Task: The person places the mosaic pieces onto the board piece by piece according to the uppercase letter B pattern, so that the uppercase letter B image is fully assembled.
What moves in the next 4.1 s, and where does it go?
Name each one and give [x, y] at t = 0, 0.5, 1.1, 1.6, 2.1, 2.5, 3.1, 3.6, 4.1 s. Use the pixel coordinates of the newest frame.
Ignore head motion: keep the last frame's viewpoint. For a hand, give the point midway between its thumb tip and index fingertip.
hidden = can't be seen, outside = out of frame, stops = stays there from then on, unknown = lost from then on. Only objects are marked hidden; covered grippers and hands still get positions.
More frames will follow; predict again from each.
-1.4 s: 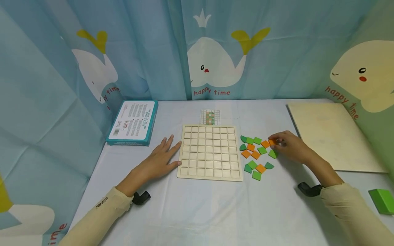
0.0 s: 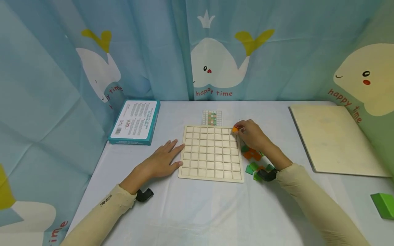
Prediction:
orange square tile: [235, 130] [205, 136] stops
light green square tile: [259, 142] [259, 142] [259, 142] [259, 142] [259, 142] [259, 139] [257, 135] [239, 131] [214, 136]
right hand: [244, 130] [212, 137] [211, 137] [237, 132] [268, 141] [267, 140] [265, 134] [246, 131] [222, 137]

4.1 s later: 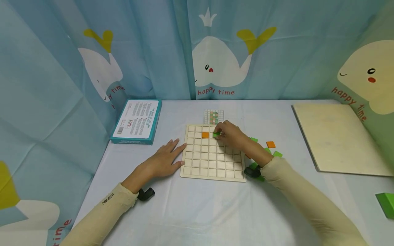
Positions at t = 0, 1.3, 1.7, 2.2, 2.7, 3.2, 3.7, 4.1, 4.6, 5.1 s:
dark green quarter-circle tile: [246, 148] [246, 148] [246, 148] [247, 147] [247, 142] [247, 140] [246, 139] [228, 134] [220, 135] [220, 136]
right hand: [224, 136] [250, 131] [255, 148] [255, 147] [255, 144] [253, 142] [252, 139] [236, 136] [225, 137] [227, 138]

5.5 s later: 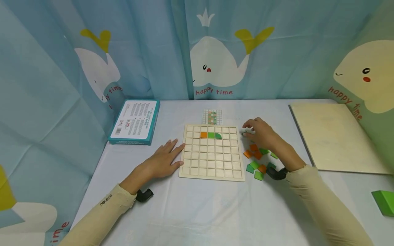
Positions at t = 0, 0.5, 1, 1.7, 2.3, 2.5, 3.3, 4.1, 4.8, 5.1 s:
light green square tile: [254, 138] [255, 136] [254, 134] [212, 139] [204, 141] stops
orange square tile: [254, 148] [254, 148] [254, 148] [254, 148] [254, 148] [254, 148] [253, 146] [251, 143] [220, 142] [218, 142]
right hand: [251, 133] [264, 137] [262, 133] [221, 139] [211, 145] [215, 144] [262, 147] [259, 143] [228, 143] [227, 144]

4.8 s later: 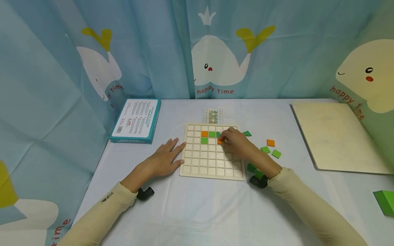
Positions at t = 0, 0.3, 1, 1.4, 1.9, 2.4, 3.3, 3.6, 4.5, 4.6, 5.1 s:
orange square tile: [271, 143] [271, 143] [271, 143] [271, 143] [269, 142] [259, 138] [204, 147] stops
right hand: [229, 142] [228, 143] [266, 139] [282, 144] [277, 143] [267, 138] [212, 151] [215, 151] [272, 152] [272, 151] [273, 148]

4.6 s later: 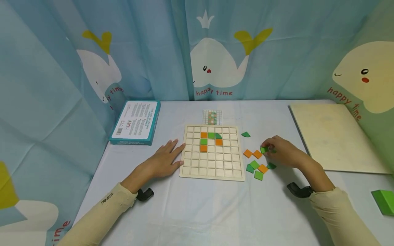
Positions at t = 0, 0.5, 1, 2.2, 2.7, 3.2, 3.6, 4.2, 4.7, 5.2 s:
light green square tile: [263, 150] [264, 147] [250, 141] [211, 149] stops
dark green quarter-circle tile: [246, 135] [246, 135] [246, 135] [246, 135] [246, 135] [247, 134] [247, 134] [222, 148] [219, 148] [218, 148]
right hand: [271, 151] [271, 148] [257, 142] [227, 146] [251, 136] [253, 136] [253, 136] [229, 149] [226, 151] [236, 146]

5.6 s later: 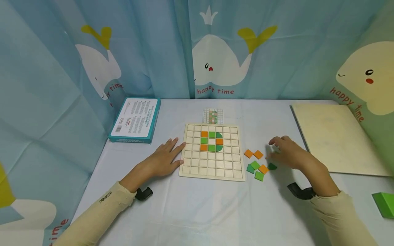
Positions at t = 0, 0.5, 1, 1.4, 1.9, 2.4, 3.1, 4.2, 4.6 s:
light green square tile: [277, 154] [277, 152] [256, 145] [221, 149] [204, 154] stops
orange square tile: [248, 154] [248, 154] [248, 154] [248, 154] [248, 154] [248, 154] [248, 148] [216, 153] [211, 155]
right hand: [275, 150] [285, 154] [263, 147] [229, 149] [212, 157] [222, 156] [257, 150] [224, 154] [219, 160]

